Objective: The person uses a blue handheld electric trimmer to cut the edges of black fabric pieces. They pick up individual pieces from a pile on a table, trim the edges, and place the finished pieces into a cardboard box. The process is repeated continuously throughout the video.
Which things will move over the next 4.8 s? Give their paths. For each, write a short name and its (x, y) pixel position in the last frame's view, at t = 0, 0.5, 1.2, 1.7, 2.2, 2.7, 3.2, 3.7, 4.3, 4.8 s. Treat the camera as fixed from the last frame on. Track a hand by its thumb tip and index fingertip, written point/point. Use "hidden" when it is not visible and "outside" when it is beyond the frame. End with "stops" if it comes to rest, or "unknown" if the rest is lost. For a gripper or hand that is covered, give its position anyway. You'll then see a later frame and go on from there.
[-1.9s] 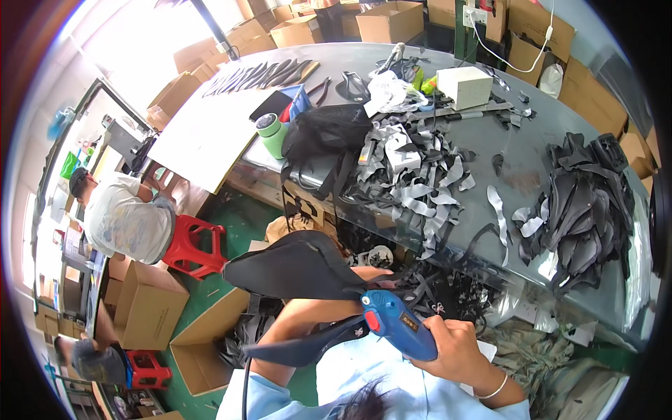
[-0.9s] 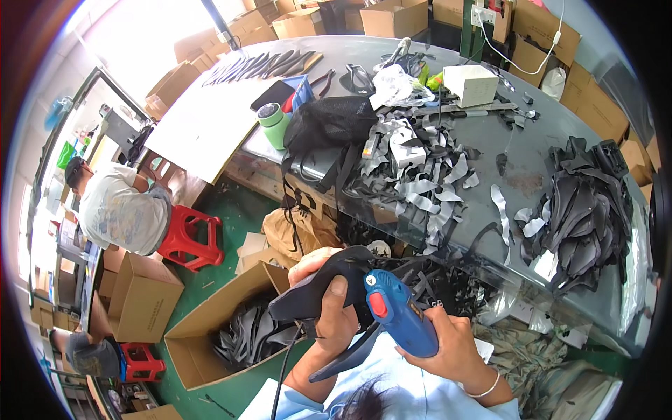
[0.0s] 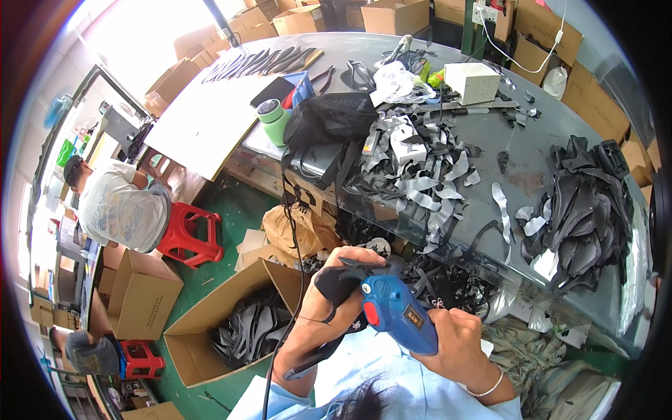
blue electric trimmer: (399, 313) (445, 255) (427, 289) (468, 275) (461, 267) (466, 267) (477, 276) (509, 287) (537, 310) (537, 251)
black forked fabric piece: (334, 290) (372, 341) (328, 245) (324, 238) (335, 334) (255, 328) hidden hidden hidden hidden
black forked fabric piece: hidden hidden hidden hidden hidden hidden hidden (586, 207) (582, 207) (502, 256)
left hand: (367, 290)/(375, 264) (408, 326)/(426, 308) (344, 257)/(349, 243) (348, 260)/(353, 259) (345, 329)/(343, 345) (260, 329)/(277, 341) (295, 332)/(292, 331) (473, 268)/(469, 267) (526, 221)/(519, 207) (437, 313)/(440, 294)
right hand: (409, 342)/(427, 319) (435, 302)/(456, 271) (431, 322)/(449, 300) (443, 309)/(471, 288) (445, 303)/(466, 284) (452, 301)/(472, 284) (458, 307)/(479, 291) (484, 310)/(509, 303) (514, 316)/(531, 316) (509, 276)/(524, 269)

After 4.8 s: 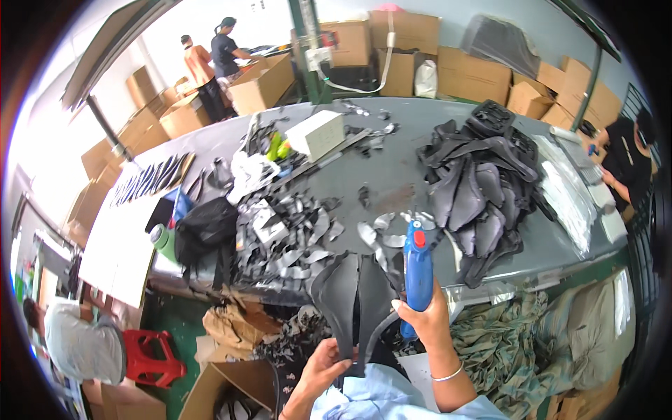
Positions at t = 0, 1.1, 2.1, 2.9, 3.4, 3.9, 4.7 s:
blue electric trimmer: (418, 267) (314, 364) (355, 296) (308, 371) (312, 367) stops
black forked fabric piece: (355, 301) (221, 346) (237, 384) (155, 400) (150, 399) (146, 389) (148, 381)
left hand: (350, 359)/(346, 342) (263, 386)/(262, 340) (296, 362)/(320, 341) (221, 401)/(211, 360) (221, 388)/(219, 350) (232, 357)/(231, 337) (245, 358)/(242, 340)
right hand: (395, 304)/(413, 289) (321, 400)/(337, 371) (335, 343)/(351, 317) (316, 405)/(325, 373) (323, 400)/(334, 368) (332, 393)/(339, 365) (334, 391)/(336, 366)

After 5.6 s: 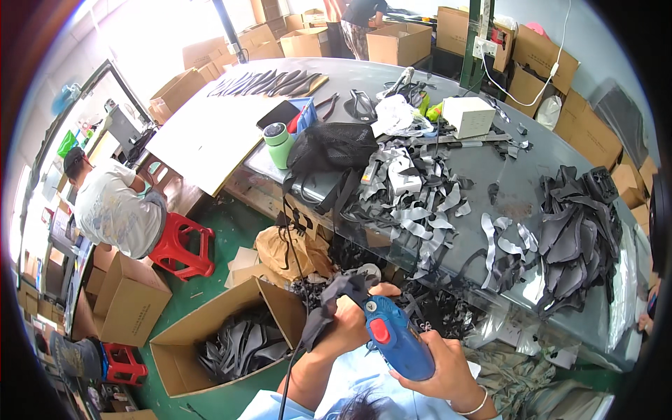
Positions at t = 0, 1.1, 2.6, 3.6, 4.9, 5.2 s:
blue electric trimmer: (398, 337) (404, 328) (416, 330) (403, 327) (397, 323) (392, 330)
black forked fabric piece: (334, 299) (350, 298) (292, 284) (322, 279) (326, 298) (337, 302)
left hand: (392, 311)/(397, 294) (334, 268)/(342, 236) (370, 306)/(375, 290) (331, 282)/(318, 238) (351, 297)/(349, 270) (357, 310)/(372, 282)
right hand: (394, 375)/(414, 345) (398, 365)/(420, 335) (431, 355)/(443, 337) (406, 357)/(426, 333) (405, 354)/(423, 330) (400, 356)/(418, 336)

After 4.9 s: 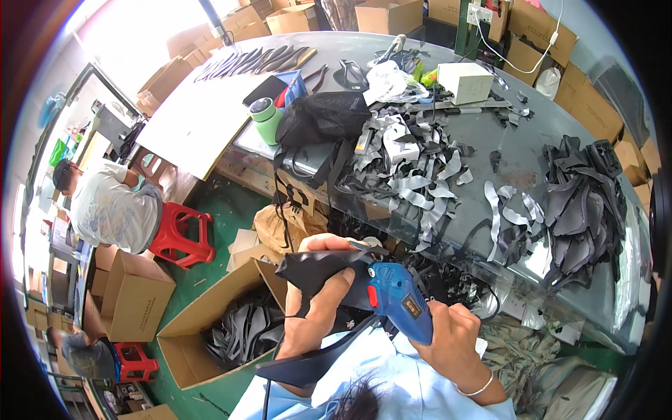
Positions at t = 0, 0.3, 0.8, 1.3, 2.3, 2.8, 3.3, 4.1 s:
blue electric trimmer: (400, 301) (395, 309) (393, 317) (478, 227) (423, 281) (411, 292) (420, 296) (470, 267)
black forked fabric piece: (320, 278) (334, 282) (322, 349) (378, 275) (317, 248) (311, 260) (305, 241) (384, 324)
left hand: (348, 276)/(344, 246) (356, 289)/(370, 258) (365, 309)/(379, 292) (407, 306)/(416, 279) (323, 273)/(332, 243) (326, 288)/(331, 256) (311, 270)/(329, 242) (386, 324)/(393, 318)
right hand: (410, 334)/(428, 308) (405, 337)/(423, 315) (404, 341)/(425, 317) (443, 273)/(466, 253) (409, 321)/(443, 293) (403, 329)/(434, 302) (426, 327)/(446, 302) (454, 301)/(477, 283)

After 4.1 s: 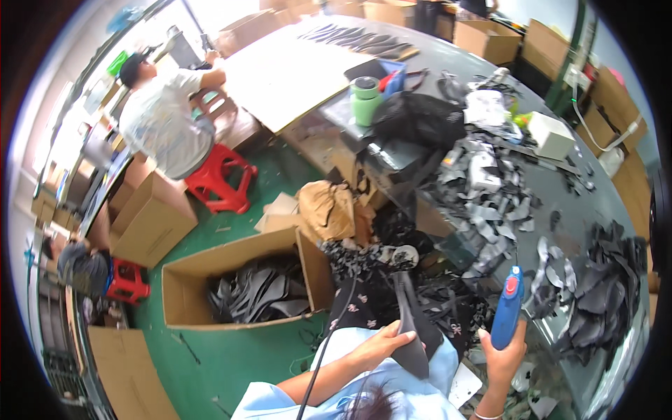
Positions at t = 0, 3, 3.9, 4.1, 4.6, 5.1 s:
blue electric trimmer: (507, 308) (549, 231) (561, 218) (563, 225) (555, 233) (550, 242)
right hand: (483, 334)/(507, 324) (535, 247)/(555, 246) (551, 228)/(568, 226) (552, 235)/(568, 235) (547, 246)/(563, 242) (538, 262)/(556, 258)

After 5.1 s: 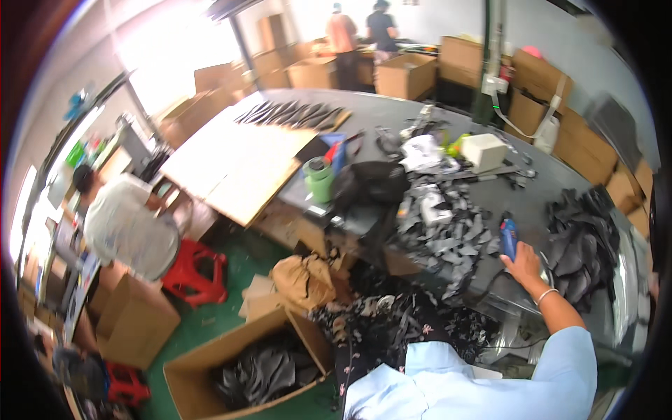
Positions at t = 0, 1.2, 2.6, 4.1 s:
black bag with straps: (369, 187) (370, 193) outside hidden
left hand: (355, 384)/(352, 384) (362, 207)/(370, 174) outside (364, 395)/(357, 395)

